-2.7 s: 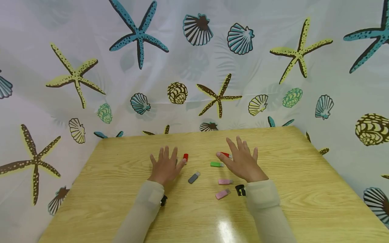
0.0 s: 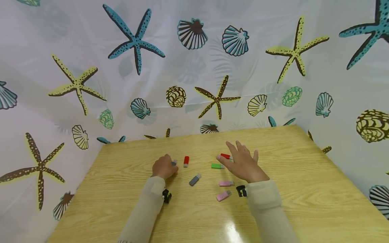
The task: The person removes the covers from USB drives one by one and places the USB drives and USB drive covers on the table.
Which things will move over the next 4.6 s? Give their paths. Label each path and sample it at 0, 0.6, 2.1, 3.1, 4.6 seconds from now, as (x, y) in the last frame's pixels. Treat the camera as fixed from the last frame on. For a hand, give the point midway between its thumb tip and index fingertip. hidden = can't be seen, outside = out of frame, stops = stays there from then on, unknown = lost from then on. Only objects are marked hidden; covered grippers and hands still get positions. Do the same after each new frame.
gray USB drive: (173, 163) (176, 160) (187, 163) (192, 166) (197, 168)
clear USB drive cover: (176, 161) (179, 157) (194, 160) (199, 163) (206, 166)
left hand: (176, 164) (178, 161) (190, 162) (195, 165) (201, 167)

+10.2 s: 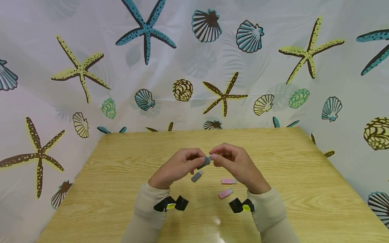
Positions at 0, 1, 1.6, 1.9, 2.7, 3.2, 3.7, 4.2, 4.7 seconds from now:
gray USB drive: (205, 162) (201, 160) (191, 157) (184, 155) (168, 156) (164, 160) (160, 165) (157, 171) (153, 173)
clear USB drive cover: (213, 157) (224, 151) (237, 149) (242, 147) (263, 147) (270, 153) (274, 159) (272, 165) hidden
left hand: (207, 160) (204, 157) (193, 153) (186, 152) (171, 153) (166, 156) (164, 161) (161, 167) (156, 169)
right hand: (211, 154) (223, 149) (235, 146) (241, 145) (261, 144) (267, 148) (271, 155) (270, 162) (272, 166)

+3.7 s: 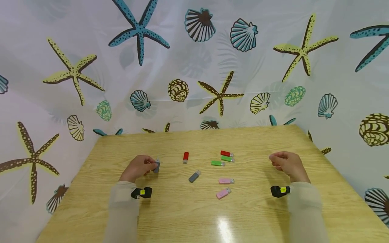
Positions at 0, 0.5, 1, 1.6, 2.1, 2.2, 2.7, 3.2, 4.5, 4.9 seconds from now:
gray USB drive: (157, 166) (154, 172) (149, 174) (144, 176) (142, 177) (142, 177) (142, 177) (142, 177) hidden (142, 177)
left hand: (160, 162) (157, 168) (152, 170) (147, 172) (145, 173) (144, 173) (145, 173) (144, 173) (168, 163) (178, 167)
right hand: (267, 154) (267, 161) (269, 164) (270, 165) (270, 165) (270, 164) (269, 165) (270, 165) (264, 158) (251, 157)

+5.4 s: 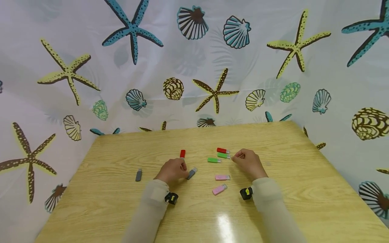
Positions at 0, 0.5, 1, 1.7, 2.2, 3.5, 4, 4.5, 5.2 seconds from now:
gray USB drive: (191, 174) (192, 172) (192, 172) (192, 168) (193, 170) (194, 174) (198, 171) (201, 172) (200, 174)
left hand: (188, 170) (192, 171) (192, 170) (194, 168) (195, 169) (200, 172) (200, 161) (202, 167) (202, 171)
right hand: (233, 156) (222, 160) (217, 162) (212, 161) (207, 163) (202, 172) stops

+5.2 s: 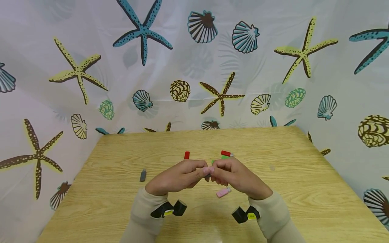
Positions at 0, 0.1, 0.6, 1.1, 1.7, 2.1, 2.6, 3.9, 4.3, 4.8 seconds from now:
gray USB drive: (207, 176) (207, 177) (209, 178) (211, 180) (210, 185) (210, 188) stops
left hand: (210, 172) (210, 173) (212, 175) (212, 176) (210, 181) (209, 184) stops
right hand: (212, 172) (212, 173) (213, 174) (216, 174) (215, 179) (213, 182) (214, 183) stops

